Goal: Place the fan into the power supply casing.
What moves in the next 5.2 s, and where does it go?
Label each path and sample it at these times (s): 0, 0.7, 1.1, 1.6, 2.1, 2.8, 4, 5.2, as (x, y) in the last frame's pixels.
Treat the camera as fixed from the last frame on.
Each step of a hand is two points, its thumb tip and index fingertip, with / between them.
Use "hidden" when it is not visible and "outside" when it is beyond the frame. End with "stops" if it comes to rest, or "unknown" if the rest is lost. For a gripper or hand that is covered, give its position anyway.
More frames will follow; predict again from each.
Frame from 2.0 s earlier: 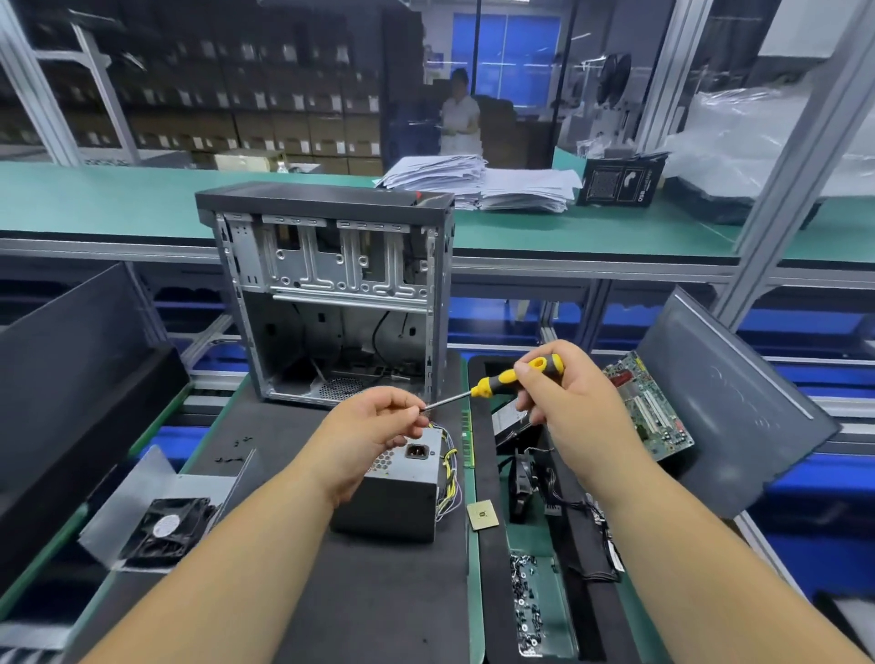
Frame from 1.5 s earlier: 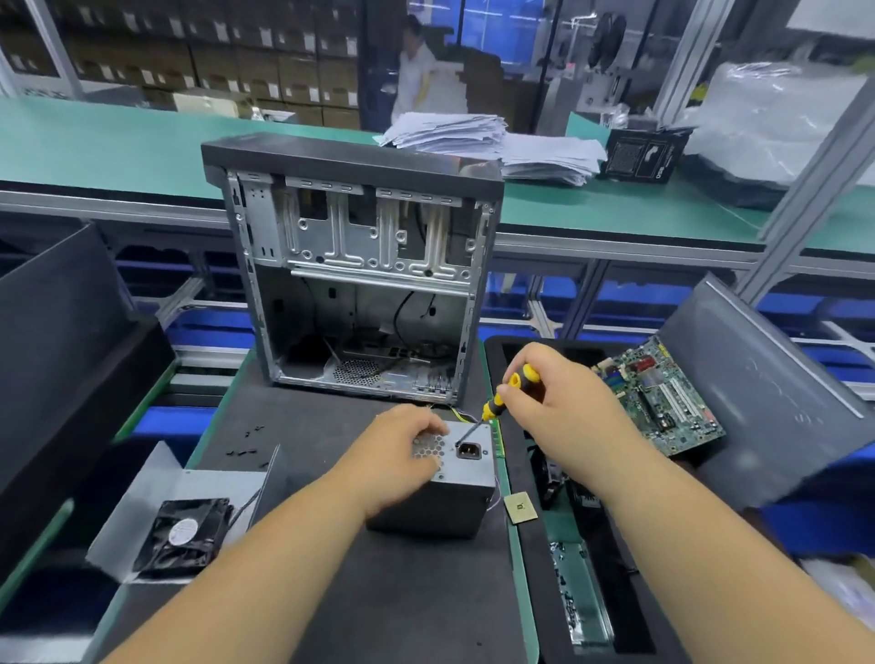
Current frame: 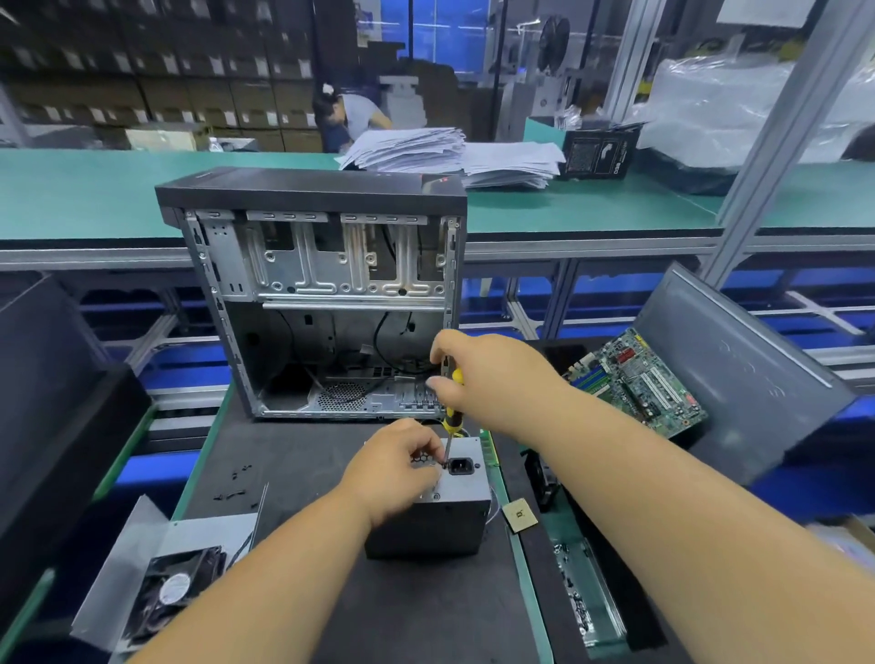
right hand: (427, 373)/(439, 361) (420, 374)/(426, 350) (421, 370)/(443, 367) (435, 378)/(429, 353) (421, 369)/(428, 351) (423, 371)/(436, 366) (441, 380)/(427, 364) (436, 391)/(470, 400)

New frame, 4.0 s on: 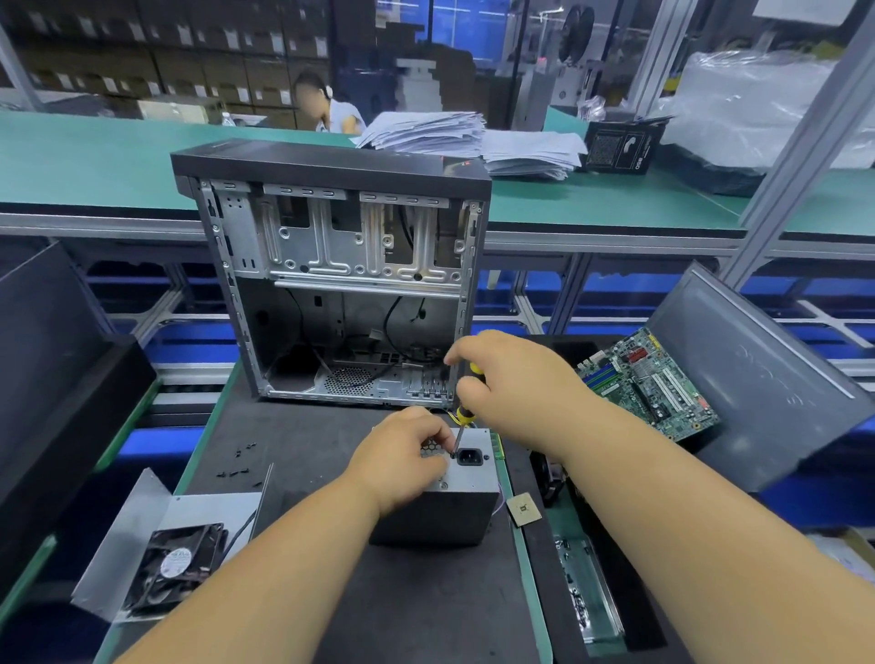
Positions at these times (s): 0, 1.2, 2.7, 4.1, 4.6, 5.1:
yellow and black screwdriver: (466, 411) (466, 413) (457, 413) (513, 391) (547, 405) (559, 417)
metal power supply casing: (437, 486) (439, 488) (444, 486) (439, 488) (424, 494) (440, 466)
left hand: (441, 461)/(454, 452) (443, 464)/(452, 458) (444, 461)/(451, 454) (437, 460)/(454, 431) (442, 485)/(436, 455) (439, 489)/(432, 472)
right hand: (458, 369)/(443, 351) (452, 379)/(486, 390) (438, 378)/(454, 369) (530, 353)/(543, 379) (549, 407)/(539, 417) (566, 446)/(546, 436)

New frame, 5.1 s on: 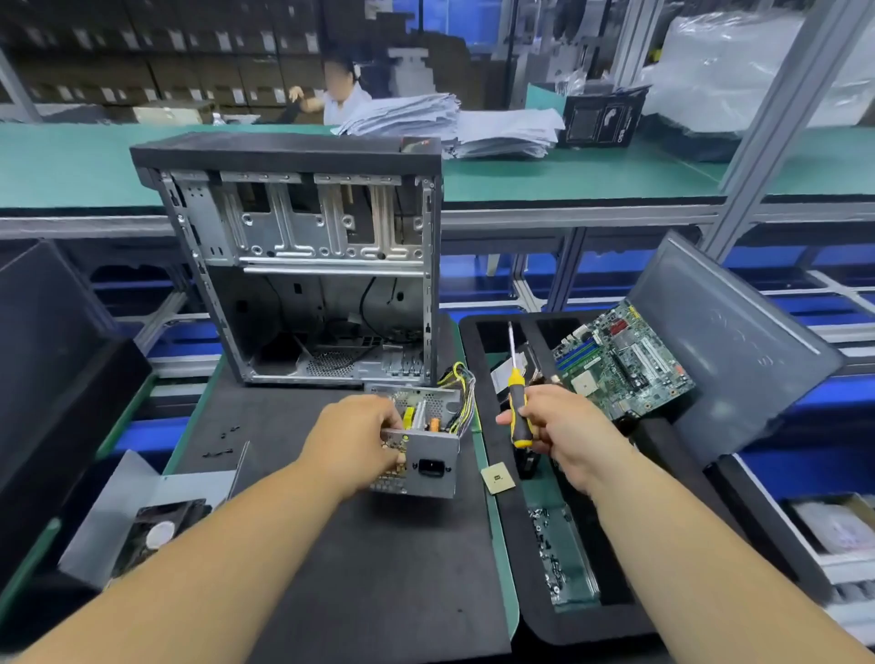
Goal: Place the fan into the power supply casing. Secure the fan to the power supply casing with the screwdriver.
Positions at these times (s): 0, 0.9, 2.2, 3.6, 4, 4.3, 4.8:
yellow and black screwdriver: (517, 385) (441, 407) (275, 407) (468, 373) (445, 402) (419, 433) (417, 473)
metal power supply casing: (414, 441) (413, 477) stops
black cooling fan: (161, 537) (161, 537) (165, 544) (421, 434) (401, 454) (377, 479) (378, 494)
left hand: (403, 459)/(394, 442) (360, 489)/(365, 483) (149, 577)/(163, 507) (398, 462)/(420, 389) (358, 432)/(369, 417) (348, 451)/(351, 461) (361, 477)/(358, 486)
right hand: (525, 412)/(505, 403) (444, 443)/(430, 428) (271, 436)/(259, 432) (438, 398)/(439, 393) (422, 423)/(424, 415) (400, 456)/(403, 449) (401, 498)/(412, 479)

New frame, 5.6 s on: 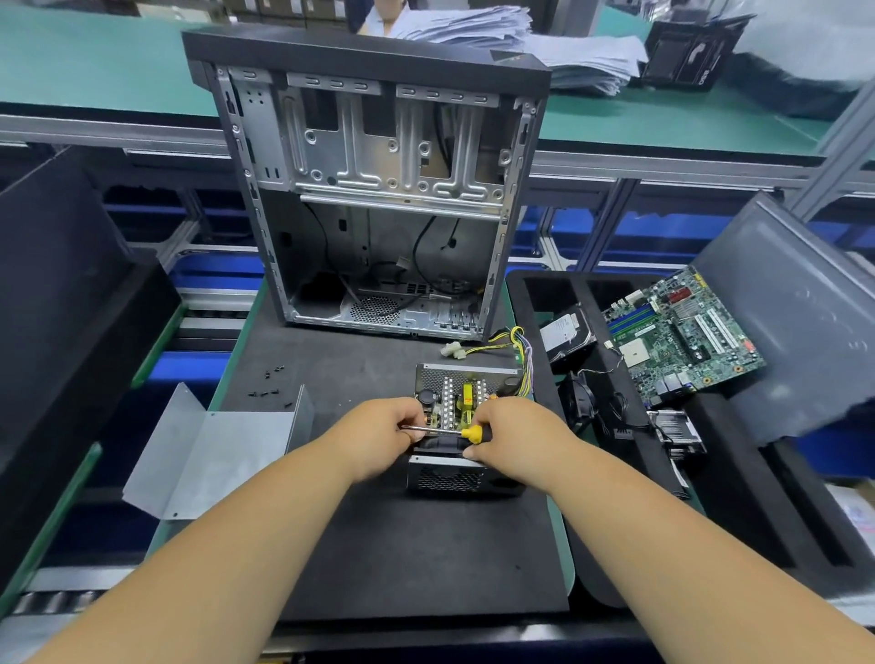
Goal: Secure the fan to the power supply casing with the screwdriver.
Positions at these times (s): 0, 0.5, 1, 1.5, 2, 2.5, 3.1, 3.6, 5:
yellow and black screwdriver: (469, 433) (476, 430) (463, 378) (332, 361) (291, 374) (292, 335) (411, 319) (536, 333) (550, 404)
small black screw: hidden hidden hidden hidden (265, 397) (242, 352) (341, 325) (452, 326) (506, 350)
left hand: (414, 430)/(415, 439) (429, 442)/(422, 444) (375, 397)/(383, 399) (199, 363)/(209, 356) (194, 365)/(206, 364) (215, 362)/(226, 349) (339, 323)/(345, 322) (434, 326)/(445, 326) (472, 383)/(484, 375)
right hand: (463, 447)/(481, 438) (472, 443)/(500, 447) (470, 391)/(467, 382) (337, 363)/(339, 356) (291, 373)/(301, 369) (296, 331)/(309, 330) (423, 313)/(428, 318) (552, 331)/(560, 333) (566, 412)/(558, 424)

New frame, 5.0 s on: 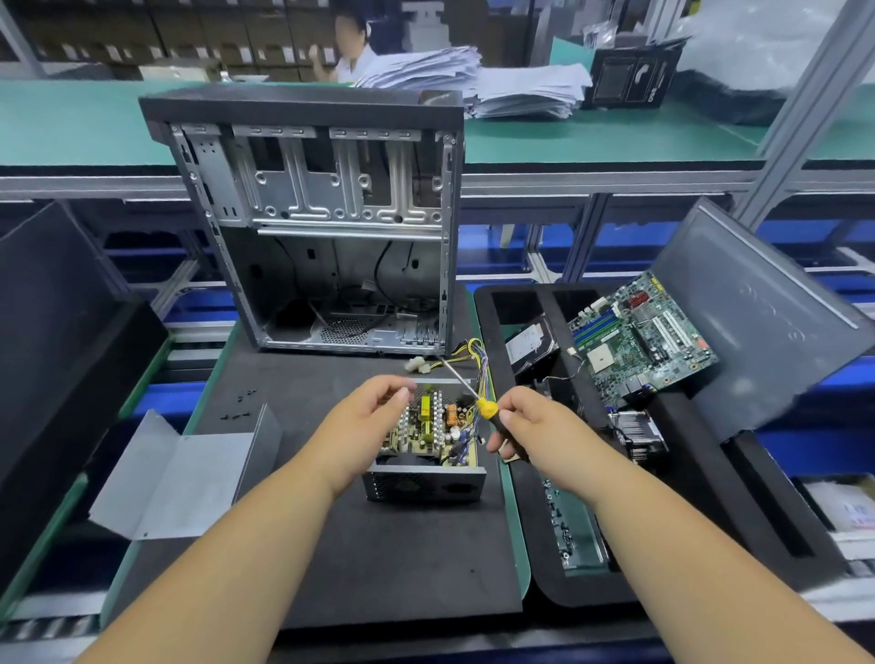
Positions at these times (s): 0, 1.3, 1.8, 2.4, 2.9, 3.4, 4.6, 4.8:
yellow and black screwdriver: (487, 408) (491, 379) (492, 358) (488, 349) (488, 347) (488, 347) (494, 313) (484, 321)
metal power supply casing: (428, 445) (431, 447) (438, 433) (444, 425) stops
black cooling fan: (407, 463) (410, 451) (414, 426) (416, 420) stops
small black screw: (443, 360) (454, 328) (463, 302) (462, 296) (461, 294) (461, 296) (438, 291) (428, 317)
left hand: (408, 392)/(421, 384) (406, 414)/(417, 413) (414, 382)/(421, 395) (432, 374)/(442, 386) (431, 371)/(439, 385) (432, 372)/(441, 385) (432, 374)/(448, 380) (431, 376)/(448, 379)
right hand: (503, 415)/(494, 426) (480, 406)/(476, 408) (477, 381)/(472, 385) (474, 369)/(469, 374) (472, 367)/(469, 371) (474, 367)/(468, 372) (507, 323)/(513, 312) (498, 331)/(495, 322)

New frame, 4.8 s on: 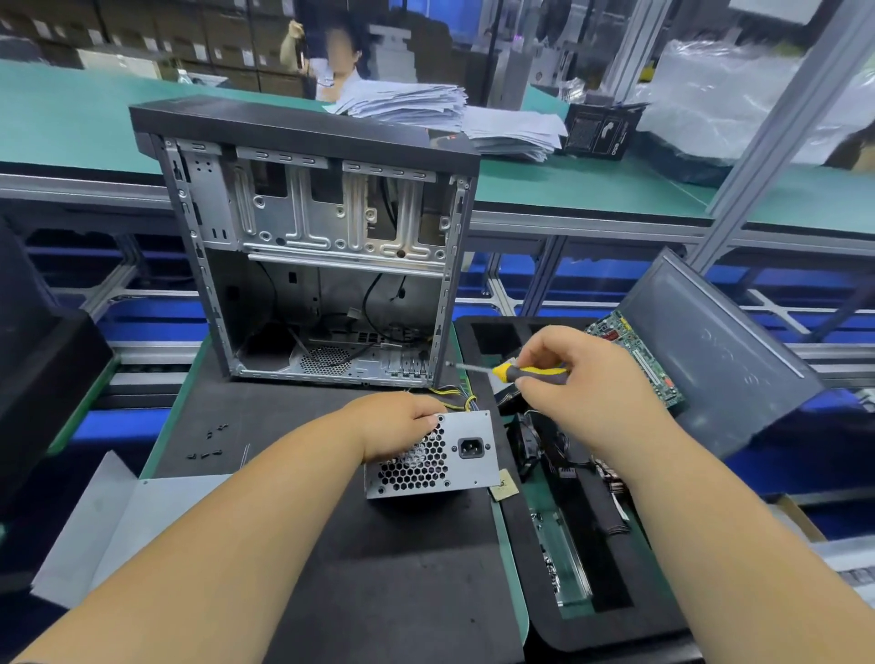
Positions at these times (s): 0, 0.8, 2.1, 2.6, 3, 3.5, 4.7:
yellow and black screwdriver: (509, 371) (478, 397) (456, 386) stops
small black screw: (451, 364) (437, 419) hidden hidden hidden hidden hidden
right hand: (523, 381)/(521, 372) (482, 399)/(484, 390) (446, 359)/(461, 345) (439, 348)/(460, 333) (444, 348)/(468, 335) (447, 345)/(472, 364) (452, 353)/(464, 359)

